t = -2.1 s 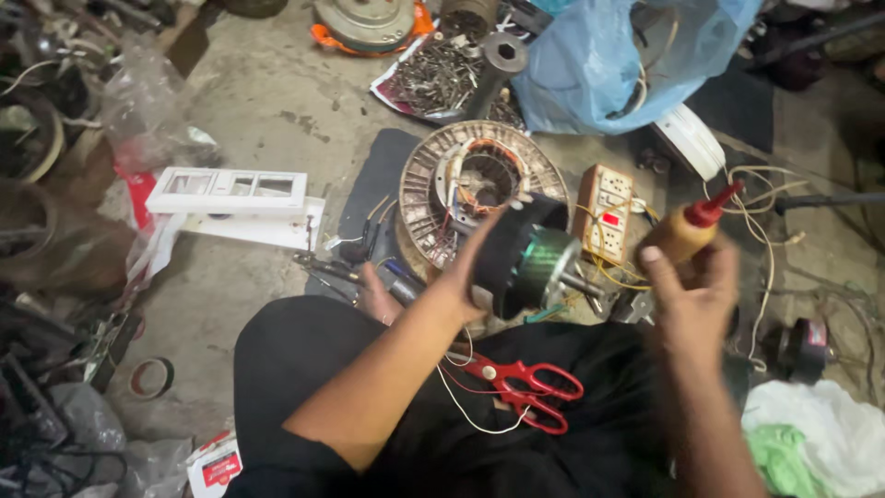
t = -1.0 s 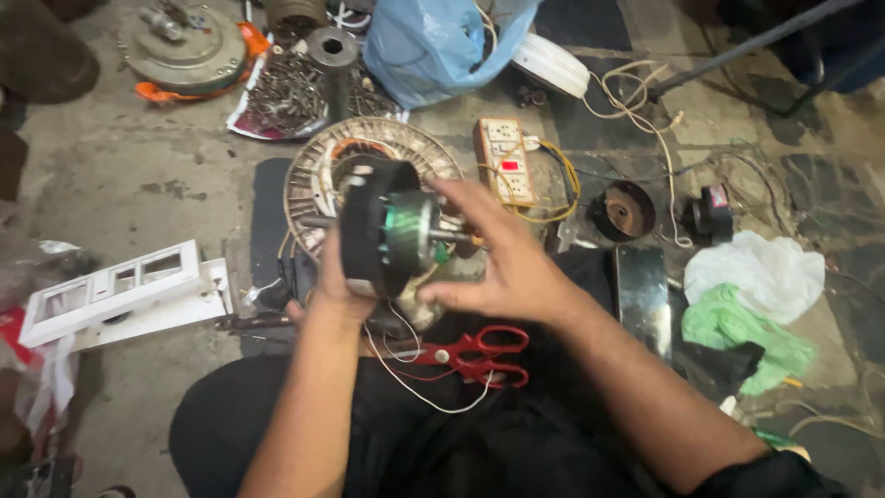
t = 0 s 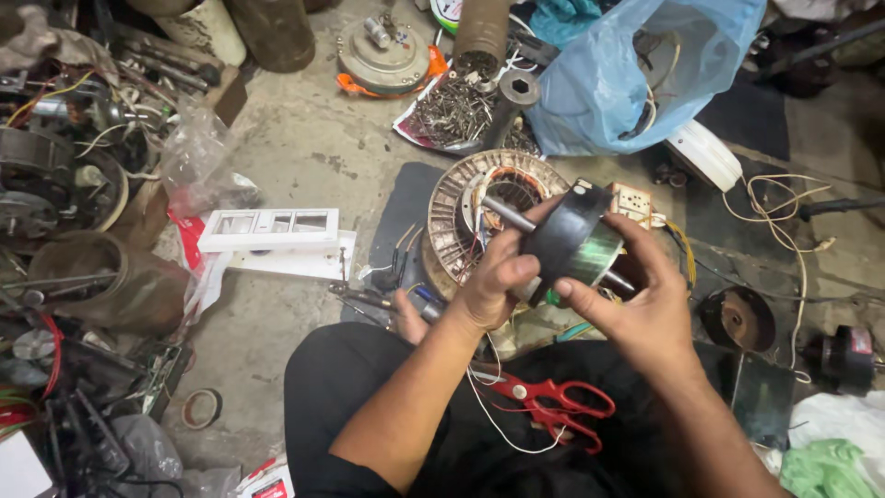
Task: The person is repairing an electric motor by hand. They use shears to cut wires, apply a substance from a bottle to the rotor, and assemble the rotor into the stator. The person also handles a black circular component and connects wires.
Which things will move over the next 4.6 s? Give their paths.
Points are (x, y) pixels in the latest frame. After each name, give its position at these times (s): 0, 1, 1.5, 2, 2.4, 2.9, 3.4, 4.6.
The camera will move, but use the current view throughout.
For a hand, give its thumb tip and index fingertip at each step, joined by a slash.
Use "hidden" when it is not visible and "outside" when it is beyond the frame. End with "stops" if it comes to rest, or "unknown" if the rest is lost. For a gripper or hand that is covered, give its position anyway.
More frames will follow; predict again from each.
oil bottle with red nozzle: hidden (576, 298) (641, 249) (585, 184) (576, 180) (573, 179) (569, 179) (565, 304)
green rotor with black end cover: (575, 246) (528, 224) (519, 225) (517, 233) (513, 231) (516, 232) (521, 233) (515, 226)
left hand: (531, 263)/(569, 201) (483, 218)/(517, 198) (478, 207)/(513, 206) (483, 203)/(526, 208) (480, 200)/(525, 201) (480, 199)/(529, 199) (483, 200)/(531, 203) (450, 209)/(510, 199)
right hand: (562, 288)/(604, 217) (564, 310)/(576, 295) (609, 246)/(632, 236) (599, 187)/(589, 159) (599, 184)/(576, 156) (604, 182)/(574, 156) (604, 184)/(571, 159) (621, 279)/(644, 255)

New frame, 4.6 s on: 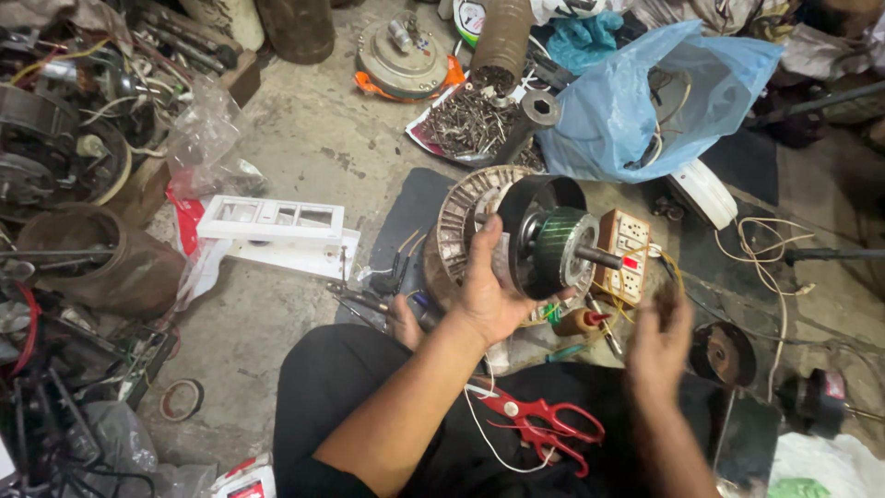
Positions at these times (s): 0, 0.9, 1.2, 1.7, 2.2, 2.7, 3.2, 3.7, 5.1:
green rotor with black end cover: (549, 241) (584, 268) (590, 272) (609, 269) (620, 270) (622, 274) stops
left hand: (487, 216)/(545, 213) (548, 266)/(583, 252) (558, 269)/(588, 232) (557, 260)/(593, 233) (556, 264)/(587, 248) (556, 273)/(586, 248) (562, 275)/(591, 243) (555, 264)/(590, 250) (552, 254)/(591, 247)
right hand: (636, 304)/(661, 282) (574, 305)/(614, 234) (572, 310)/(616, 243) (570, 314)/(622, 238) (591, 311)/(628, 251) (599, 301)/(610, 262) (618, 297)/(595, 284) (577, 317)/(635, 260) (651, 308)/(630, 272)

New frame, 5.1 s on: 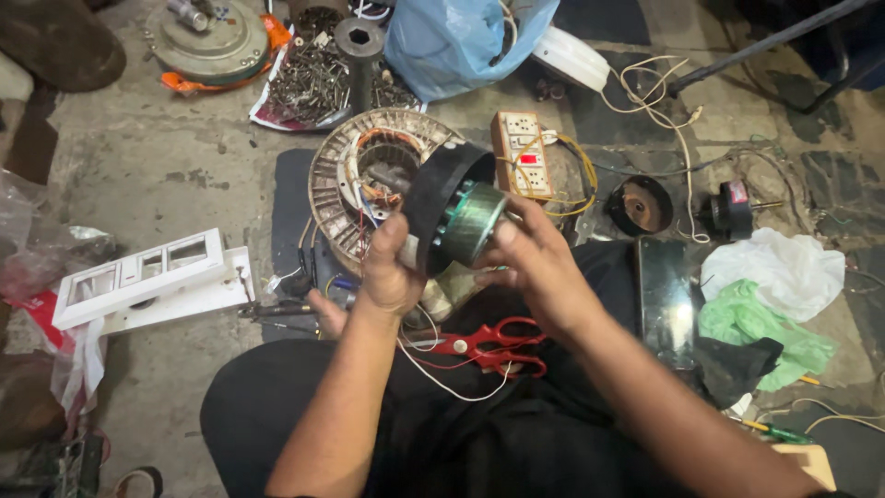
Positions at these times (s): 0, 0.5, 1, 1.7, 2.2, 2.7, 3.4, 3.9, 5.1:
green rotor with black end cover: (458, 213) (499, 227) (818, 238) (779, 308) (786, 298) stops
silver rotor with black end cover: (727, 210) (727, 210) (727, 210) (727, 210) (744, 213) (779, 186) (532, 234) (537, 226) (512, 248)
left hand: (394, 217)/(444, 189) (419, 213)/(477, 201) (372, 185)/(436, 163) (225, 209)/(255, 197) (251, 200)/(271, 182) (479, 253)/(478, 207) (493, 261)/(484, 238) (490, 260)/(483, 245) (510, 298)/(472, 229)
right hand: (505, 230)/(492, 196) (488, 267)/(513, 202) (824, 256)/(807, 257) (790, 314)/(800, 337) (733, 232)/(759, 226) (811, 195)/(824, 185) (562, 221)/(562, 210) (555, 221)/(567, 203) (554, 235)/(562, 237)

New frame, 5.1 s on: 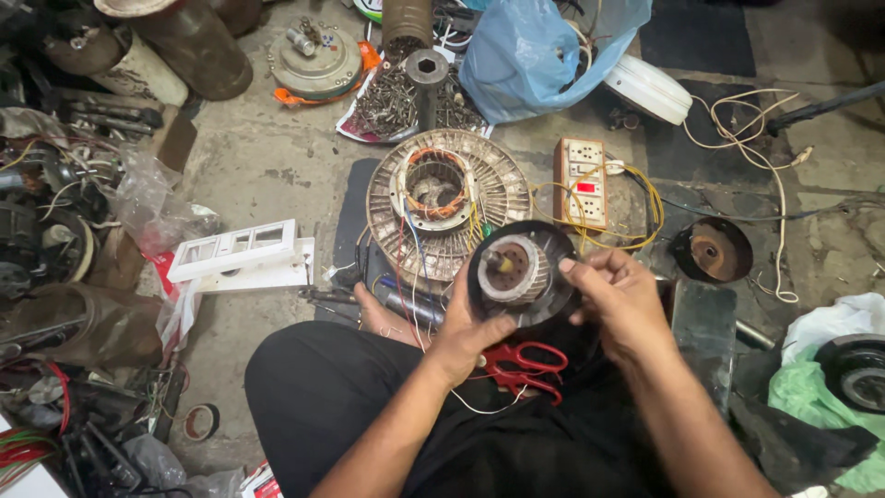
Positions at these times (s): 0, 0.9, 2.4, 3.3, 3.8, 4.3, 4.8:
oil bottle with red nozzle: (541, 256) (541, 256) (541, 256) (541, 256) (541, 256) (541, 256) (560, 257)
silver rotor with black end cover: (520, 273) (518, 283) (542, 279) (518, 300) (490, 280) (454, 274) (467, 271)
left hand: (510, 321)/(489, 251) (494, 318)/(490, 254) (505, 304)/(494, 279) (513, 327)/(491, 262) (484, 325)/(490, 272) (417, 298)/(446, 257) (402, 294)/(435, 255)
right hand: (570, 265)/(581, 268) (568, 283)/(549, 291) (546, 314)/(529, 313) (523, 302)/(523, 264) (495, 284)/(511, 256) (532, 294)/(546, 260) (535, 256)/(552, 247)

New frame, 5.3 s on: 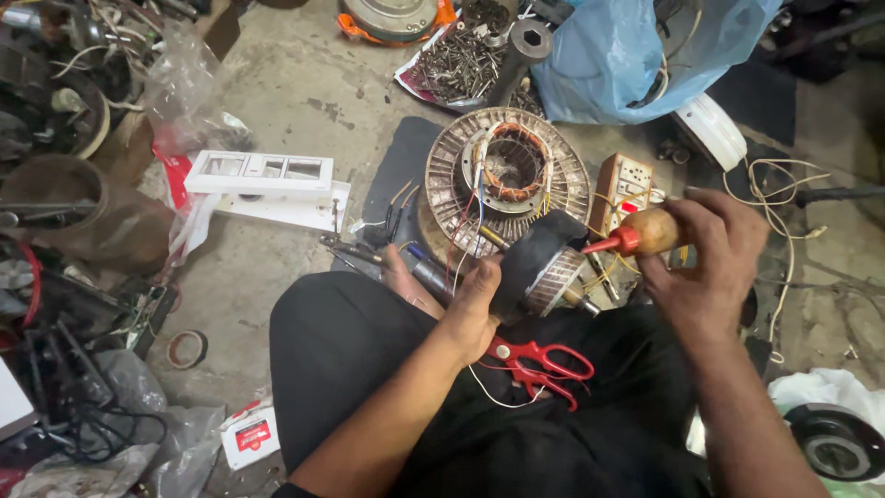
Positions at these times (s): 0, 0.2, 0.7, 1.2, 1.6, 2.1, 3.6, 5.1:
oil bottle with red nozzle: (650, 231) (625, 234) (608, 236) (612, 231) (630, 229) (583, 267) hidden (571, 251)
silver rotor with black end cover: (541, 270) (539, 267) (538, 269) (538, 270) (536, 269) (498, 245) (559, 282) (576, 340)
left hand: (482, 265)/(526, 249) (484, 263)/(532, 251) (482, 264)/(530, 252) (479, 261)/(532, 253) (476, 256)/(529, 250) (426, 239)/(503, 226) (517, 299)/(550, 254) (559, 252)/(537, 210)
right hand: (641, 242)/(670, 204) (655, 243)/(647, 212) (646, 228)/(624, 208) (648, 226)/(625, 207) (642, 243)/(653, 205) (563, 268)/(588, 254) (548, 330)/(596, 258) (610, 302)/(574, 302)

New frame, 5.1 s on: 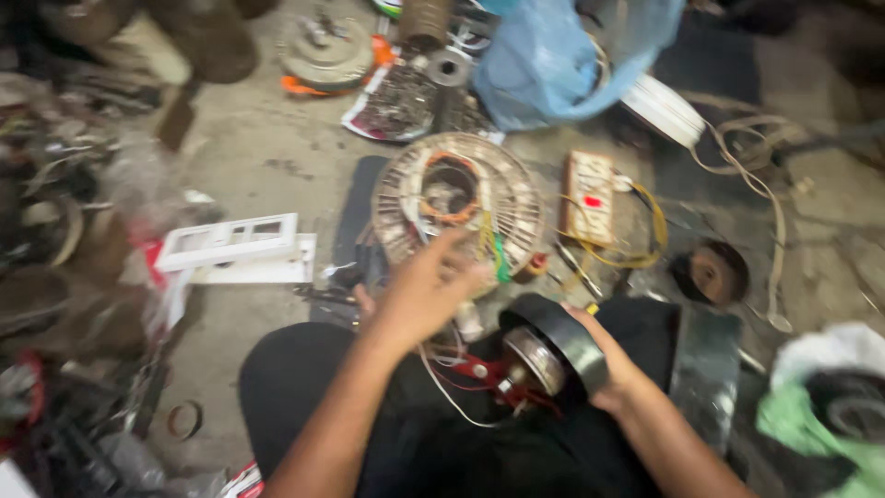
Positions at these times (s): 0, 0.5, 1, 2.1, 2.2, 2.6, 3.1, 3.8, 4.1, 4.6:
oil bottle with red nozzle: (531, 267) (531, 267) (531, 267) (531, 267) (531, 267) (545, 271) (559, 275) (534, 165) stops
silver rotor with black end cover: (550, 351) (569, 305) (553, 242) (532, 180) (544, 177) (543, 177) (540, 177) hidden hidden hidden
black end cover with rusty interior: (711, 273) (711, 273) (711, 273) (745, 275) (776, 245) (587, 170) (481, 151) (482, 153) stops
left hand: (488, 275)/(469, 237) (569, 343)/(528, 268) (559, 276)/(527, 223) (539, 200)/(522, 143) (553, 196)/(540, 141) (572, 175)/(571, 154) (469, 185)/(453, 144) (475, 191)/(459, 151) (475, 194)/(460, 152) (474, 192)/(463, 157)
right hand: (571, 309)/(539, 314) (597, 276)/(563, 273) (697, 269)/(620, 257) (755, 304)/(761, 301) (793, 279)/(808, 272) (659, 198)/(661, 180) (534, 272)/(549, 261) (556, 187)/(555, 143) stops

